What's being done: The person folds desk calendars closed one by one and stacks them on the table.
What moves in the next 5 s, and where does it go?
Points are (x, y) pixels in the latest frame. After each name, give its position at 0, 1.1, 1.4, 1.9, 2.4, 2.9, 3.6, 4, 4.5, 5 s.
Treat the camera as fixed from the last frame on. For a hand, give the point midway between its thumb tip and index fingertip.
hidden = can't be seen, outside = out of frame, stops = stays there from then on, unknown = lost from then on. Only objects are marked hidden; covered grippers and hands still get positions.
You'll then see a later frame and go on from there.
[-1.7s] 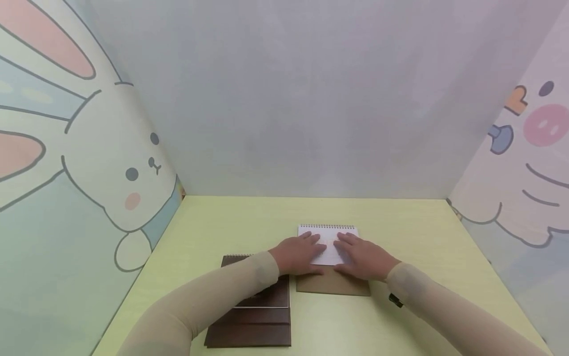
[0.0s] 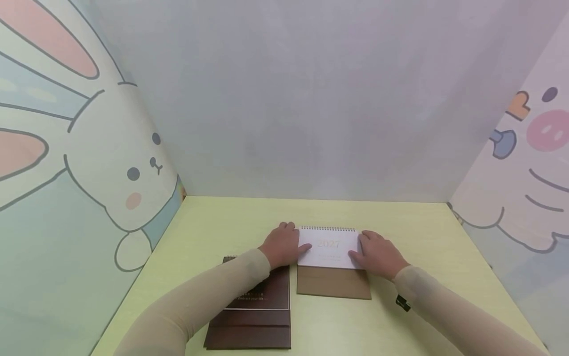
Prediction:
white 2027 desk calendar with tan base: (332, 262) (332, 262) (333, 261) (334, 253) (334, 251) (334, 250) (328, 251) (326, 252) (320, 256) (314, 259)
left hand: (302, 245) (304, 244) (306, 247) (306, 233) (302, 232) (301, 230) (295, 230) (292, 233) unknown
right hand: (358, 248) (357, 251) (357, 247) (362, 239) (363, 235) (364, 233) (358, 233) (355, 235) (348, 240) (343, 243)

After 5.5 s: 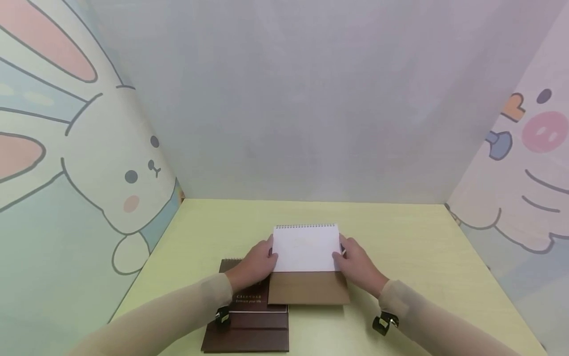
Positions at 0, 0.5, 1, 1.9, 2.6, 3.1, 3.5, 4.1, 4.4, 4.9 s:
white 2027 desk calendar with tan base: (308, 265) (301, 268) (294, 272) (272, 284) (258, 296) (251, 301) stops
dark brown desk calendar: (251, 304) (251, 304) (251, 304) (251, 304) (251, 304) (251, 304) hidden hidden hidden (252, 351)
left hand: (274, 246) (267, 249) (260, 253) (238, 264) (223, 277) (215, 281) (213, 284) (214, 283) (215, 284) (221, 291)
right hand: (335, 248) (330, 250) (322, 256) (303, 266) (290, 276) (283, 287) (282, 287) (280, 291) (279, 289) (275, 299)

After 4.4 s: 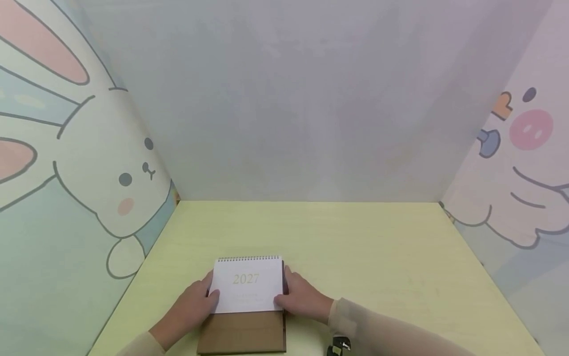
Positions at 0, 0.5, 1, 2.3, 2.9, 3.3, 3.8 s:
white 2027 desk calendar with tan base: (246, 305) (247, 303) (248, 301) (257, 284) (273, 268) (277, 265) (277, 264)
dark brown desk calendar: hidden (250, 350) (255, 349) (261, 324) (274, 304) (275, 297) (275, 293)
left hand: (211, 286) (217, 292) (214, 287) (224, 269) (243, 254) (250, 255) (250, 249)
right hand: (276, 288) (272, 299) (281, 290) (288, 273) (303, 259) (307, 262) (309, 258)

